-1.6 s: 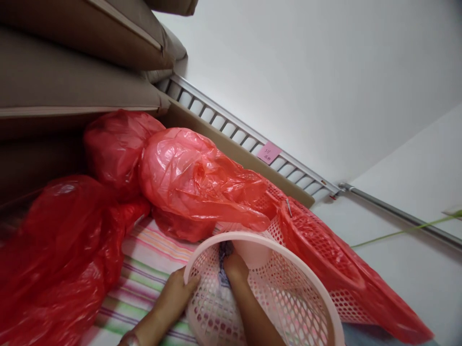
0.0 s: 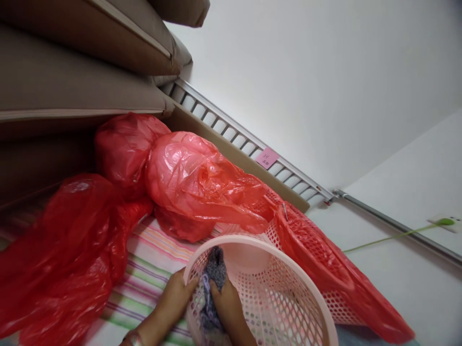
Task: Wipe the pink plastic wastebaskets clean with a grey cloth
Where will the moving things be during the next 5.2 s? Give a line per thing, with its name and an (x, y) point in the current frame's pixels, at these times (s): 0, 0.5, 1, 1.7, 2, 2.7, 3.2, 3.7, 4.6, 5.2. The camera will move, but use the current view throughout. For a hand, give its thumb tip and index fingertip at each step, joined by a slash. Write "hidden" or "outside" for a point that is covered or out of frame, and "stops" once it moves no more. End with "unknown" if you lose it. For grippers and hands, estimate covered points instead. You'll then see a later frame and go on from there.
grey cloth: (213, 283) (207, 286) (211, 287) (210, 288) (210, 288) (216, 284) (196, 286) (204, 283) (219, 274) (206, 274)
right hand: (213, 280)/(217, 268) (208, 282)/(209, 266) (213, 281)/(216, 266) (210, 283)/(213, 266) (212, 283)/(214, 265) (219, 278)/(221, 265) (199, 283)/(196, 268) (208, 281)/(206, 271) (220, 271)/(221, 260) (213, 269)/(213, 256)

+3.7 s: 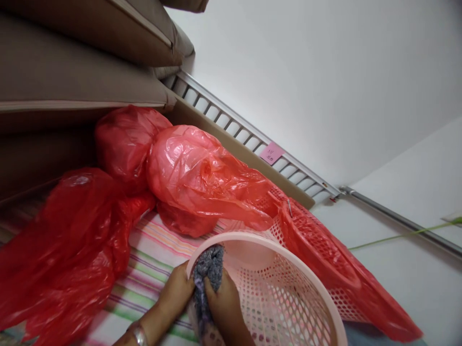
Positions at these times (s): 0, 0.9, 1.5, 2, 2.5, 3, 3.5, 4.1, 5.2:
pink perforated plastic wastebasket: (264, 291) (265, 294) (258, 286) (256, 283) (256, 282) (256, 281) (261, 278) (258, 282) (261, 274)
grey cloth: (206, 279) (222, 270) (209, 270) (218, 256) (210, 274) (209, 269) (210, 275) (212, 283) hidden
left hand: (201, 270)/(207, 267) (205, 269)/(210, 270) (201, 262)/(204, 261) (204, 268)/(208, 265) (200, 271)/(208, 271) (200, 270)/(204, 272) (205, 285)/(212, 278) (200, 281)/(209, 272) (206, 280)/(211, 267)
right hand: (211, 276)/(209, 266) (223, 266)/(223, 256) (215, 265)/(216, 252) (228, 248)/(227, 246) (214, 271)/(213, 262) (213, 254)/(215, 246) unknown

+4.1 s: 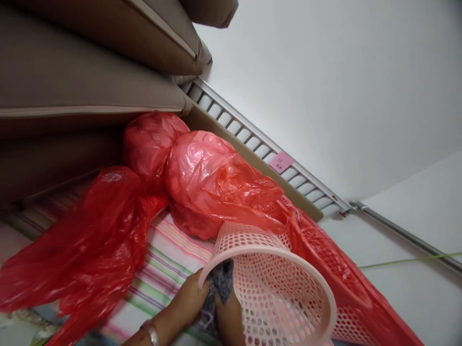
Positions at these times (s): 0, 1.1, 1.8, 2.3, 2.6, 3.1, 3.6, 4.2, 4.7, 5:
pink perforated plastic wastebasket: (267, 288) (270, 281) (266, 286) (267, 283) (268, 281) (270, 281) (270, 284) (268, 283) (269, 278) (271, 280)
grey cloth: (219, 285) hidden (217, 282) (217, 275) (219, 267) (221, 274) (222, 282) hidden hidden hidden
left hand: (210, 281)/(218, 274) (216, 281)/(220, 269) (209, 285)/(219, 272) (209, 280)/(214, 275) (212, 282)/(216, 274) (214, 285)/(219, 277) (216, 286)/(220, 274) (212, 280)/(214, 277) (215, 283)/(220, 277) (214, 290)/(222, 278)
right hand: (217, 280)/(218, 272) (225, 240)/(228, 237) (217, 276)/(215, 269) (220, 260)/(221, 253) (222, 244)/(225, 242) (228, 256)/(232, 252) (221, 276)/(221, 269) unknown

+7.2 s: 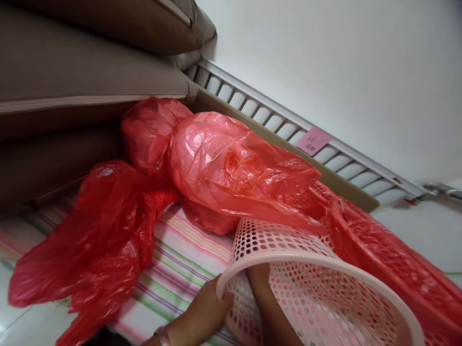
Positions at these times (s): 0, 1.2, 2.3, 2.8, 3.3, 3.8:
right hand: (256, 284)/(257, 274) (245, 275)/(245, 271) (246, 249)/(249, 245) (246, 267)/(247, 262) (244, 257)/(246, 253) (247, 241)/(250, 240)

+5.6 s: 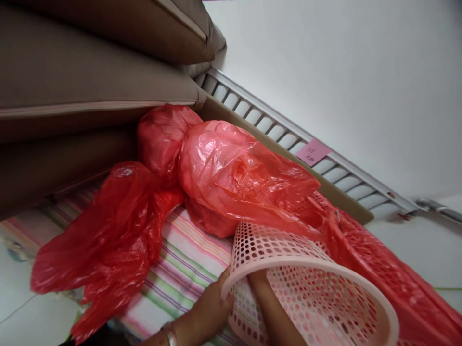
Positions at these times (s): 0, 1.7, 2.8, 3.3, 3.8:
left hand: (234, 298)/(239, 262) (238, 293)/(243, 278) (231, 294)/(241, 282) (236, 296)/(244, 279) (235, 305)/(244, 285)
right hand: (242, 257)/(246, 254) (263, 287)/(264, 278) (253, 289)/(252, 282) unknown

